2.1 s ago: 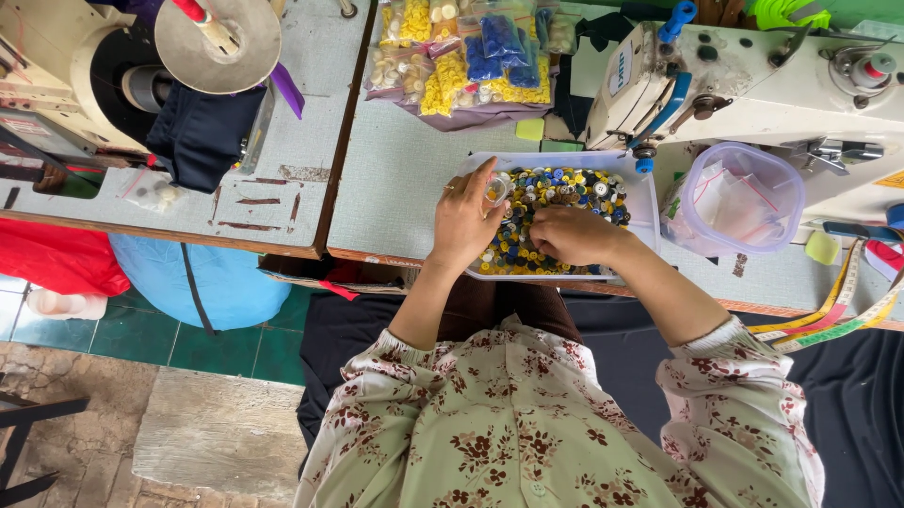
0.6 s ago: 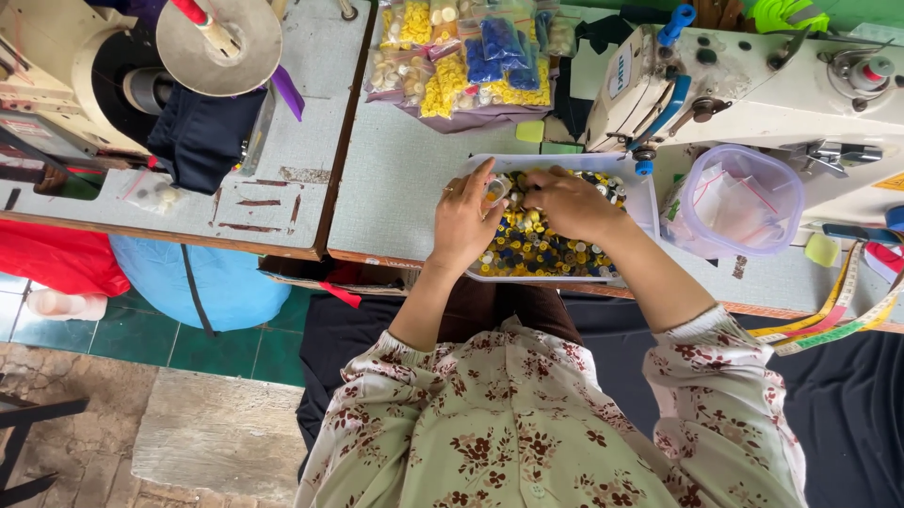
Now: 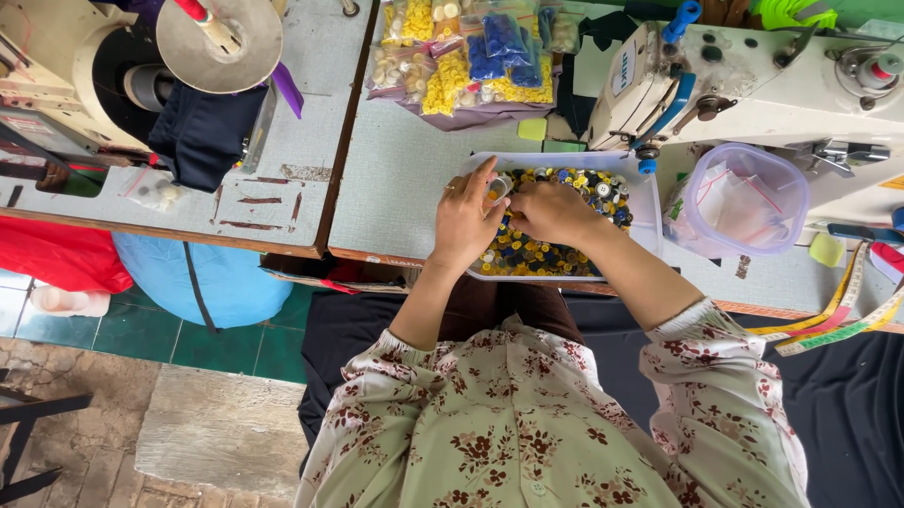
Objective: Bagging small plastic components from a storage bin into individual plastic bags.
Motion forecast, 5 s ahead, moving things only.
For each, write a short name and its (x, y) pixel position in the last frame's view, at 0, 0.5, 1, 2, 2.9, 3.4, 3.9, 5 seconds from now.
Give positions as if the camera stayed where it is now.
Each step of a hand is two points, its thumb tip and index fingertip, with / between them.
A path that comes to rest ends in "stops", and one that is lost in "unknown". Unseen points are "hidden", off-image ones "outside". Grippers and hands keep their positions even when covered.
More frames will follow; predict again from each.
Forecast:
right hand: (516, 217)/(515, 215) (521, 183)/(518, 180) (528, 193)/(525, 191) (512, 163)/(502, 165) (522, 192)/(521, 190) (534, 186)/(520, 186) (527, 213)/(518, 214) (507, 186)/(498, 181)

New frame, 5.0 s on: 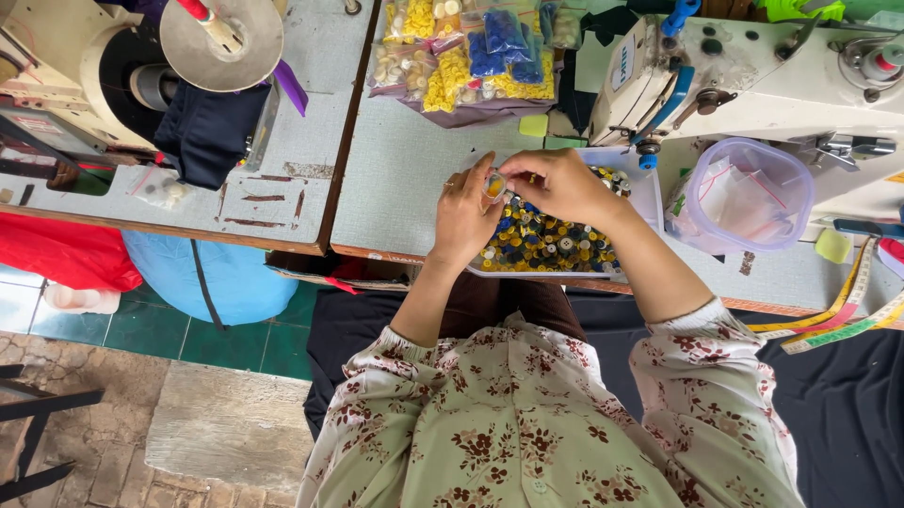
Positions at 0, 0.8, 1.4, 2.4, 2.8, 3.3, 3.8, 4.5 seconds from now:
right hand: (509, 182)/(500, 176) (564, 217)/(561, 220) (553, 215)/(545, 221) (552, 218)/(548, 228) (541, 198)/(517, 192) (557, 220)/(552, 226) (554, 230)/(551, 219) (524, 194)/(522, 197)

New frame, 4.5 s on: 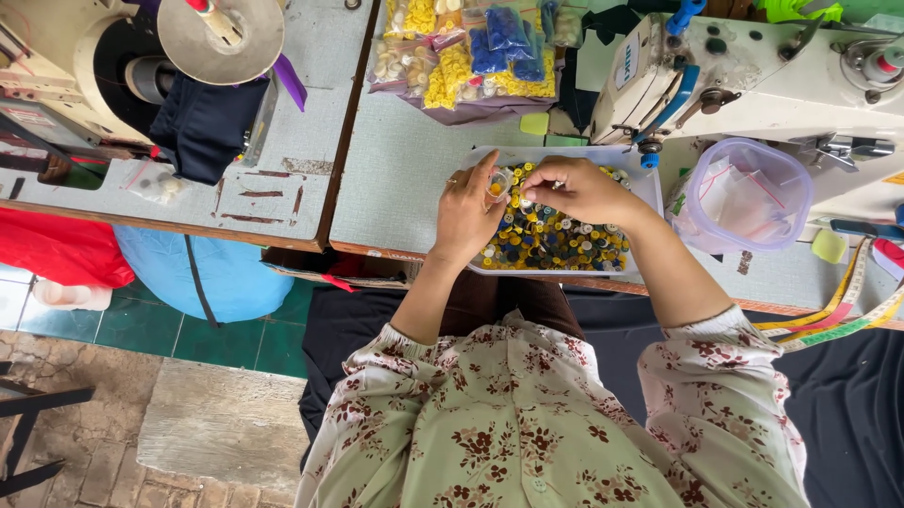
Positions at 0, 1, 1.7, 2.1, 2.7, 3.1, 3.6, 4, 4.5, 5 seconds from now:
right hand: (526, 192)/(524, 195) (517, 197)/(520, 199) (538, 210)/(530, 211) (537, 199)/(533, 203) (534, 166)/(524, 171) (536, 188)/(532, 187) (545, 179)/(527, 176) (558, 169)/(542, 177) (547, 195)/(546, 196) (500, 185)/(489, 189)

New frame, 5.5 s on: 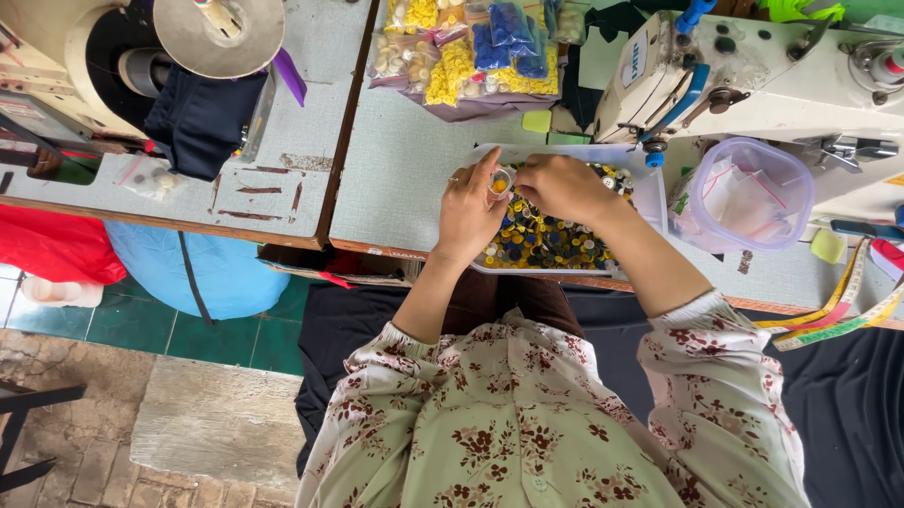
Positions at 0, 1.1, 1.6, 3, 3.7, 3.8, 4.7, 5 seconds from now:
small clear zip bag of orange buttons: (500, 183) (508, 179) (509, 205) (512, 200) (512, 198) (512, 195) (516, 189) (520, 183)
left hand: (504, 195)/(498, 150) (500, 199)/(501, 151) (501, 215)/(515, 170) (509, 203)/(519, 161) (527, 211)/(506, 137) (527, 214)/(510, 142) (525, 202)/(526, 188) (526, 173)/(534, 182)
right hand: (522, 191)/(518, 190) (525, 170)/(522, 170) (516, 203)/(511, 200) (529, 197)/(516, 194) (526, 180)/(526, 184) (531, 186)/(530, 188) (533, 182)/(514, 180) (539, 174)/(535, 163)

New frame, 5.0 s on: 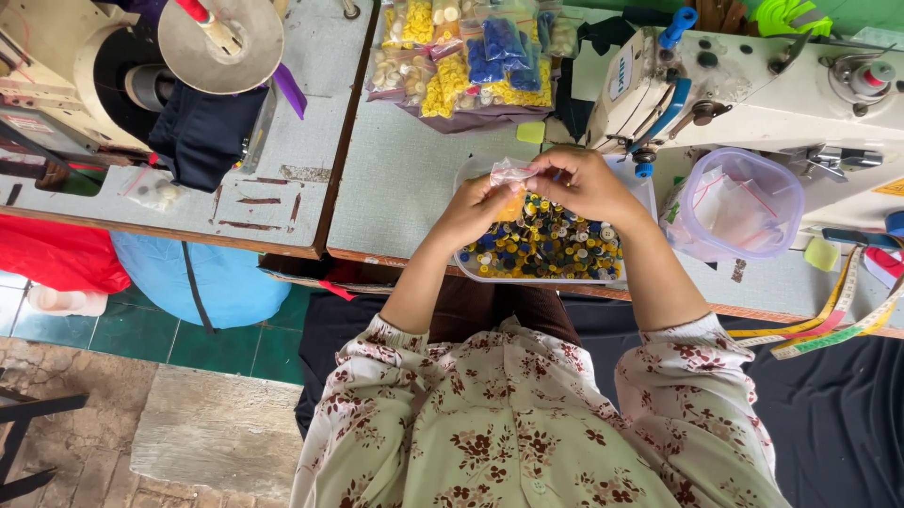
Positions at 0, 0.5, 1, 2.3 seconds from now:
left hand: (515, 182)/(524, 191) (510, 179)/(512, 176) (511, 182)/(511, 180) (519, 188)/(518, 187)

